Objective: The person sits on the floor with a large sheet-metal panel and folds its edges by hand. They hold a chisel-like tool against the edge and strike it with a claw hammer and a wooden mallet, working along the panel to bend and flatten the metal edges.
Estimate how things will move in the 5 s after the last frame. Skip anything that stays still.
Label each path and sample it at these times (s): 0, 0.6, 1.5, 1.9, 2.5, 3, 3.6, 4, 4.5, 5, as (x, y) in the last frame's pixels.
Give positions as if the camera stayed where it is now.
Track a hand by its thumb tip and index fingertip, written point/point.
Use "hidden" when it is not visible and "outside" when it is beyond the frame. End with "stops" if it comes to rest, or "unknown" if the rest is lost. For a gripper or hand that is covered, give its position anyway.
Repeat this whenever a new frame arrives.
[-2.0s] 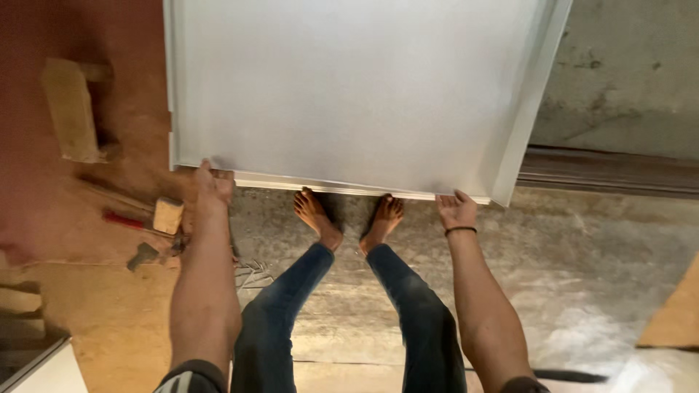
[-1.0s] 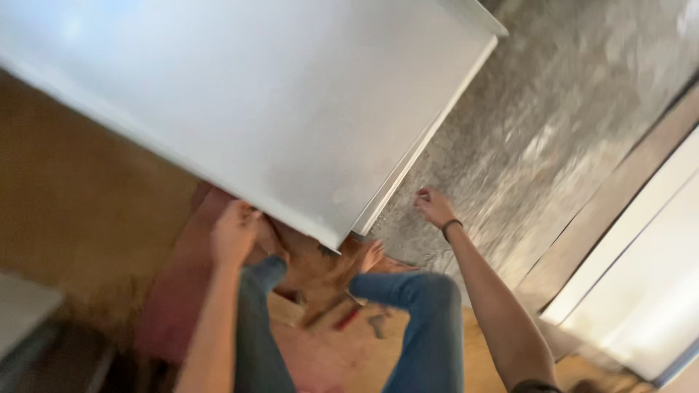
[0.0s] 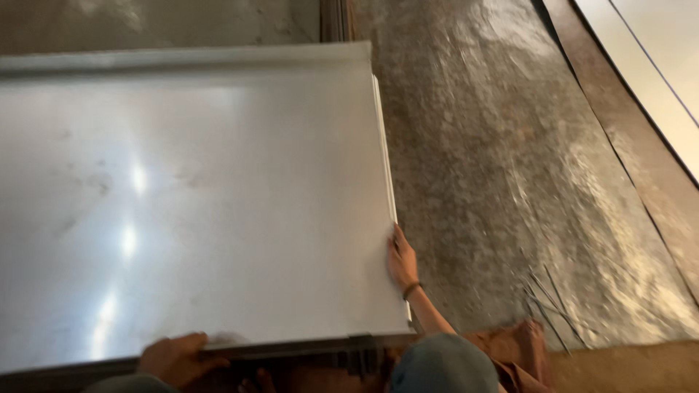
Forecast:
large sheet-metal panel: (197, 207) (192, 206) (209, 228) (199, 237) (302, 259) (307, 239) stops
wide-bladed steel chisel: hidden hidden hidden hidden (259, 367) (282, 317) (306, 263) (302, 251) stops
L-shaped wire rod: hidden hidden hidden hidden hidden (572, 319) (497, 323) (436, 329) (425, 326) (425, 321)
left hand: (225, 360)/(198, 356) (226, 342)/(199, 336) (222, 346)/(201, 333) (331, 194)/(308, 173) (330, 187)/(296, 152) unknown
right hand: (387, 234)/(393, 219) (374, 225)/(375, 215) (381, 240)/(380, 231) (378, 250)/(379, 239) (369, 264)/(371, 254) (541, 312)/(547, 296) (516, 317)/(524, 311) (436, 324)/(441, 318) (433, 323)/(433, 320) (434, 318)/(434, 316)

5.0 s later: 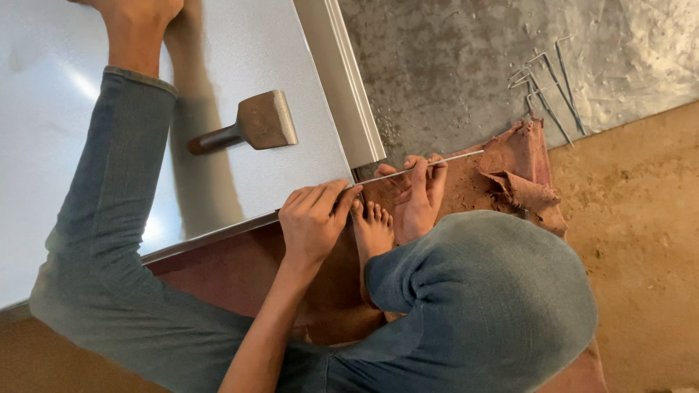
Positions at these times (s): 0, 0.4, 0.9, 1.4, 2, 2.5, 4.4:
L-shaped wire rod: (415, 168) (418, 163) (371, 168) (358, 170) (350, 166) (342, 147) hidden
left hand: (356, 189)/(343, 185) (348, 190)/(336, 185) (283, 203)/(269, 193) (272, 205)/(257, 195) (269, 201)/(263, 198) (281, 181)/(266, 159) outside
right hand: (424, 163)/(425, 159) (402, 167)/(401, 158) (384, 175)/(392, 137) (384, 153)/(394, 160) (364, 160)/(369, 155) (347, 142)/(343, 136) outside

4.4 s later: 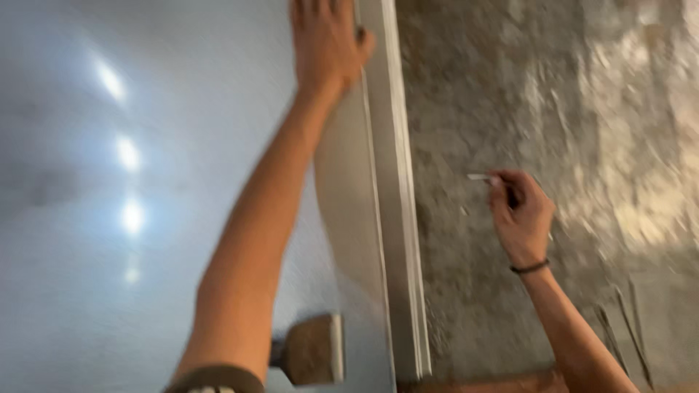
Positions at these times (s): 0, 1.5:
L-shaped wire rod: (482, 177) outside
left hand: (370, 26)/outside (359, 62)/(349, 6)
right hand: (502, 178)/(501, 176) outside

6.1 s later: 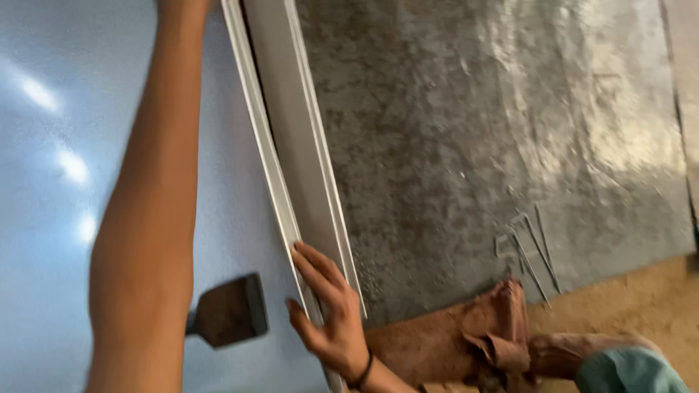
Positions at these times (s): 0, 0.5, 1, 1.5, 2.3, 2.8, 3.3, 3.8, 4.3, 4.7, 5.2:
large sheet-metal panel: (98, 175) (81, 355) outside outside outside outside outside outside stops
hammer with red and wood handle: hidden hidden hidden hidden hidden hidden outside outside (377, 322) stops
narrow sheet-metal side panel: (273, 175) (309, 247) (326, 275) (331, 279) (334, 265) (317, 272) (306, 311) (299, 304) (293, 324) (294, 329) (297, 335)
right hand: (296, 307)/(294, 255) (310, 272)/(308, 221) (320, 260)/(320, 213) (316, 264)/(315, 215) (317, 253)/(312, 205) (310, 255)/(310, 207) (405, 358)/(410, 333) outside (425, 317)/(438, 309) (432, 316)/(449, 313) (438, 323)/(446, 317)

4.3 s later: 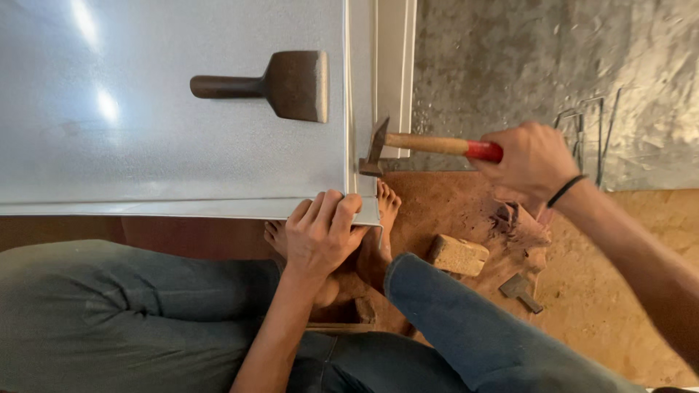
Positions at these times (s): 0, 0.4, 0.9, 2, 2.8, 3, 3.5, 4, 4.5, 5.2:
hammer with red and wood handle: (431, 145) (426, 150) (428, 153) (486, 187) (486, 187) (486, 187) (486, 187) (486, 187) (486, 187) (479, 178)
narrow sheet-metal side panel: (356, 109) (357, 113) (359, 120) (362, 102) (367, 118) (363, 114) (359, 114) (358, 107) (358, 111) (374, 119)
left hand: (370, 213)/(354, 199) (372, 214)/(355, 207) (369, 216)/(359, 206) (340, 197)/(366, 191) (372, 229)/(354, 208) (417, 196)/(373, 191) (409, 170)/(369, 183) (415, 170)/(374, 182) (414, 170)/(373, 180) (430, 157)/(401, 172)
right hand: (474, 162)/(488, 161) (482, 162)/(499, 166) (485, 171)/(493, 171) (378, 249)/(371, 239) (367, 233)/(371, 222) (371, 233)/(372, 231) (370, 239)/(377, 248) (371, 239)/(374, 246) (370, 238)/(372, 242) (469, 183)/(494, 172)

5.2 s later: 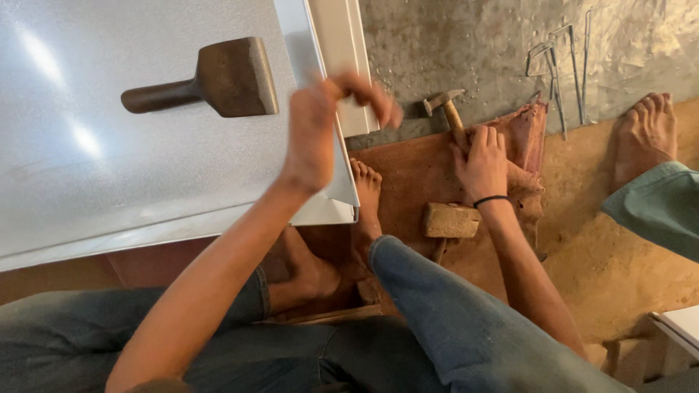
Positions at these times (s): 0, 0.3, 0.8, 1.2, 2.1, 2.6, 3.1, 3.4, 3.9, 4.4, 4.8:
hammer with red and wood handle: (459, 133) (457, 177) (417, 208) (445, 201) (436, 176) (436, 176) (436, 176) (436, 176) (436, 176) (436, 176) (436, 154)
narrow sheet-metal side panel: (315, 87) (311, 104) (312, 111) (309, 108) (310, 116) (320, 116) (330, 123) (317, 121) (304, 95) outside outside
left hand: (382, 117)/(361, 141) (405, 122)/(351, 112) (391, 131)/(330, 122) (319, 183)/(319, 150) (307, 177)/(320, 161) (305, 185)/(311, 170) (304, 189)/(315, 170) (330, 166)/(321, 169) (327, 154)/(313, 160) (314, 107)/(310, 110) (328, 102)/(319, 108)
right hand: (449, 140)/(472, 123) (457, 172)/(457, 181) (409, 216)/(414, 203) (423, 215)/(417, 219) (377, 211)/(378, 198) (351, 197)/(356, 190) (349, 193)/(357, 188) (346, 191)/(355, 188) (336, 185)/(349, 180) (445, 190)/(446, 176) (439, 177)/(455, 171)

